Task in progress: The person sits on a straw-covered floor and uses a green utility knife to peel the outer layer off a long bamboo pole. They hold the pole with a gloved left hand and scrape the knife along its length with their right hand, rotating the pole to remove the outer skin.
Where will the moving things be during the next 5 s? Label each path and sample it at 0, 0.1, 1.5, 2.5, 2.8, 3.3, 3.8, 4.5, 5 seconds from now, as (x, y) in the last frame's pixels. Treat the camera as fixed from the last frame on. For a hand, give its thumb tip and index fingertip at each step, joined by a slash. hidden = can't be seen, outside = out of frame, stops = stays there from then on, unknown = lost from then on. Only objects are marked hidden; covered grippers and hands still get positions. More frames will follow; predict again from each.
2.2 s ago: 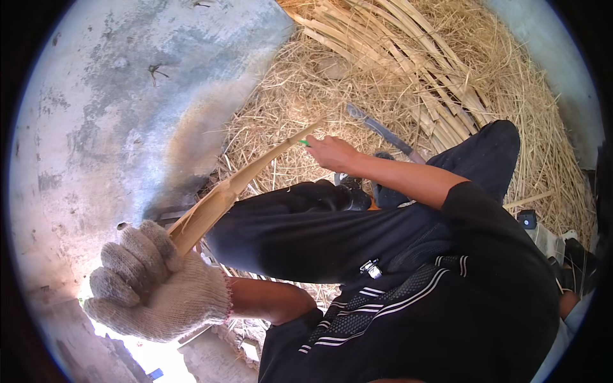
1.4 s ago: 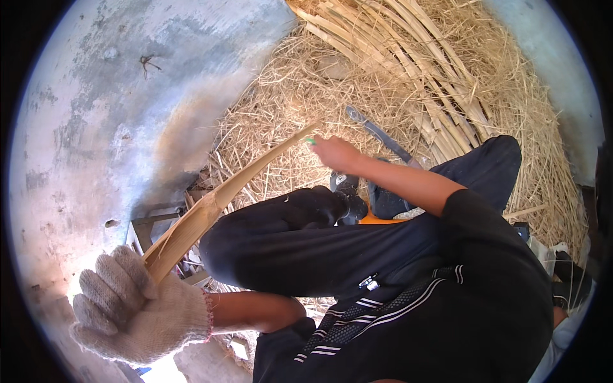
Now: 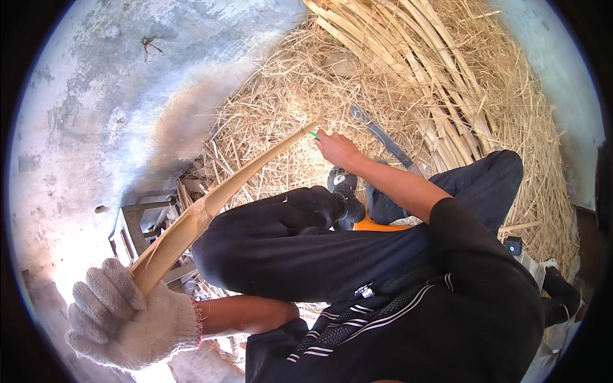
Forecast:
long split bamboo strip: (220, 195) (220, 192) (228, 183) (225, 206) (214, 208) (205, 267) (212, 266) (158, 183) (158, 208)
green utility knife: (315, 135) (325, 126) (326, 128) (347, 126) (320, 124) (269, 191) (311, 156) (297, 144) (326, 130)
left hand: (72, 328)/(108, 335) (68, 326)/(105, 333) (76, 328)/(113, 336) (103, 339)/(97, 339) (93, 358)/(136, 356) (96, 372)/(157, 378) (89, 367)/(146, 367) unknown
right hand: (322, 140)/(325, 136) (332, 134)/(333, 128) (325, 132)/(332, 132) (348, 130)/(355, 130) (320, 133)/(323, 127) (284, 204)/(294, 190) (314, 171)/(324, 164) (305, 169)/(298, 156) (328, 151)/(319, 159)

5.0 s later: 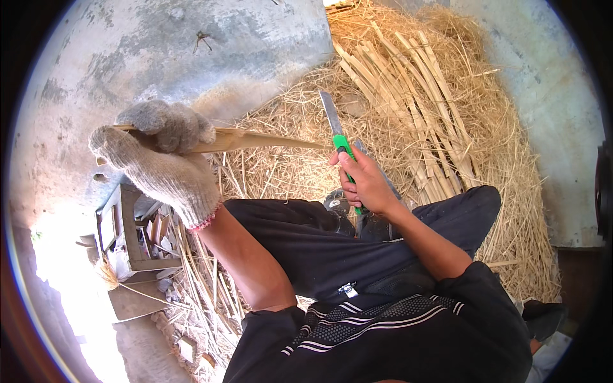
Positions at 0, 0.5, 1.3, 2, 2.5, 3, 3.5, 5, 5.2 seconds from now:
long split bamboo strip: (239, 139) (250, 152) (268, 153) (262, 149) (263, 151) (263, 152) (272, 154) (264, 151) (263, 151)
green utility knife: (341, 144) (307, 166) (290, 166) (309, 155) (310, 152) (316, 157) (305, 158) (324, 149) (281, 157)
left hand: (94, 144)/(156, 126) (81, 218)/(155, 180) (97, 233)/(170, 184) (90, 222)/(169, 174) (91, 222)/(177, 178) (92, 223)/(179, 178) (95, 235)/(184, 187) (89, 224)/(169, 181) (90, 221)/(173, 178)
right hand: (341, 158)/(332, 166) (313, 181)/(313, 176) (304, 178)/(310, 178) (314, 170)/(315, 157) (317, 163)/(312, 179) (317, 167)/(324, 187) (303, 172)/(311, 165) (325, 164)/(327, 162) (296, 169)/(300, 163)

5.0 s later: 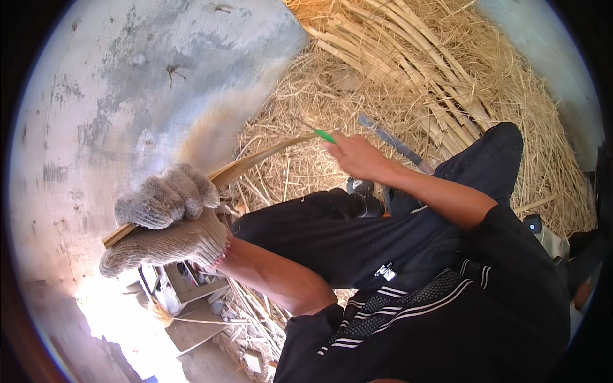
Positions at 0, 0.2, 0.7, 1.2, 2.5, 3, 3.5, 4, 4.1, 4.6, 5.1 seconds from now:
long split bamboo strip: (243, 165) (241, 165) (246, 161) (248, 164) (252, 156) (259, 126) (249, 128) (256, 138) (263, 140) (267, 144) (274, 141)
green utility knife: (323, 135) (278, 158) (285, 152) (307, 148) (337, 139) (325, 134) (356, 148) (298, 146) (300, 145) (296, 154) (333, 151)
left hand: (111, 280)/(163, 224) (109, 278)/(165, 221) (106, 275)/(163, 199) (103, 275)/(163, 202) (96, 259)/(154, 197) (127, 169)/(191, 138) (119, 183)/(181, 150) (123, 203)/(193, 161) (125, 219)/(203, 163) (140, 223)/(213, 169) (138, 222)/(217, 163)
right hand: (329, 150)/(331, 146) (295, 166)/(300, 158) (294, 170)/(302, 164) (307, 156)/(314, 152) (339, 147)/(346, 146) (327, 139)/(334, 139) (363, 154)/(367, 155) (312, 156)/(318, 154) (310, 162)/(317, 159) (309, 169)/(320, 165) (329, 160)/(338, 159)

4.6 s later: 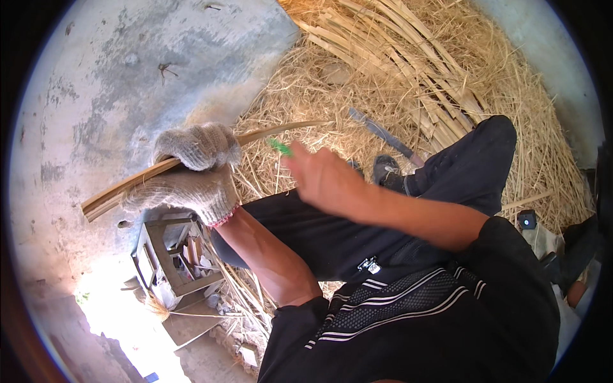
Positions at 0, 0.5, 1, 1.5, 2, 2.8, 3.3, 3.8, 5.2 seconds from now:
long split bamboo strip: (245, 138) (250, 134) (244, 134) (246, 131) (246, 136) (245, 136) (254, 133) stops
green utility knife: (280, 146) (319, 144) (282, 141) (294, 134) (282, 132) (268, 142) (287, 136) (301, 134) (290, 141)
left hand: (128, 214)/(194, 163) (125, 213)/(197, 156) (122, 212)/(190, 152) (124, 193)/(188, 144) (125, 197)/(195, 145) (122, 199)/(186, 147) (123, 197)/(190, 143) (124, 197)/(197, 149) (128, 201)/(200, 147)
right hand: (292, 162)/(304, 158) (314, 152)/(325, 151) (290, 157)/(300, 153) (292, 150)/(303, 147) (294, 150)/(303, 151) (275, 161)/(286, 155) (289, 151)/(299, 149) (302, 147)/(312, 151) (298, 156)/(306, 152)

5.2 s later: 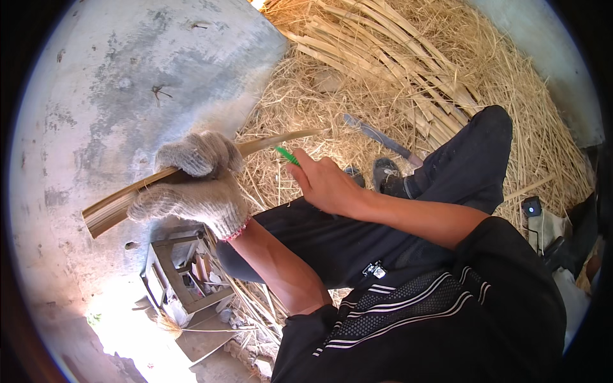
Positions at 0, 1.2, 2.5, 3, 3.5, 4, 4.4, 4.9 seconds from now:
long split bamboo strip: (247, 148) (246, 154) (248, 144) (241, 156) (235, 151) (159, 140) (166, 132) outside
green utility knife: (285, 154) (286, 145) (298, 142) (282, 148) (310, 122) (306, 121) (286, 117) outside
left hand: (131, 226)/(196, 169) (126, 224)/(186, 172) (123, 207)/(182, 163) (121, 208)/(177, 159) (120, 229)/(179, 173) unknown
right hand: (294, 168)/(302, 163) (293, 158)/(301, 159) (298, 154)/(307, 153) (299, 158)/(303, 158) (304, 136)/(312, 133) (293, 141)/(294, 126) (283, 148)/(281, 141) outside

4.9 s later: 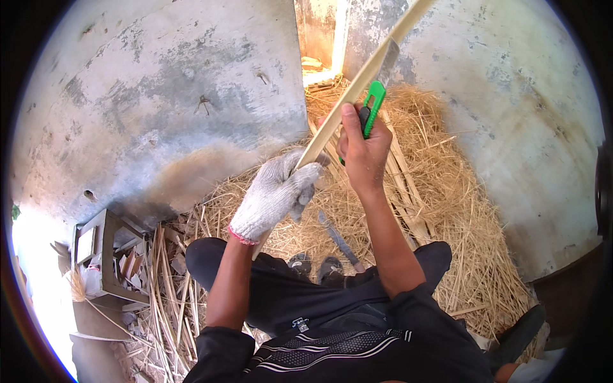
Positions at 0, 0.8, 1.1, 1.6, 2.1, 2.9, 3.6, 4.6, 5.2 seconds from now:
long split bamboo strip: (335, 117) (314, 121) (316, 140) (283, 153) (291, 164) (282, 164) (286, 167) (237, 204) (221, 172)
green utility knife: (374, 98) (344, 123) (342, 122) (395, 123) (322, 143) (308, 201) (367, 153) (291, 169) (310, 208)
left hand: (320, 167)/(324, 168) (280, 145)/(307, 182) (263, 146)/(316, 161) (259, 156)/(298, 164) (294, 172)/(303, 166) (280, 174)/(287, 170) (285, 196)/(289, 185) (207, 234)/(214, 206) (146, 94)/(158, 94)
right hand: (345, 110)/(335, 115) (314, 149)/(322, 153) (319, 142)/(324, 151) (372, 135)/(382, 126) (303, 159)/(303, 157) (296, 223)/(300, 218) (340, 168)/(341, 158) (283, 172)/(282, 187) (303, 215)/(310, 210)

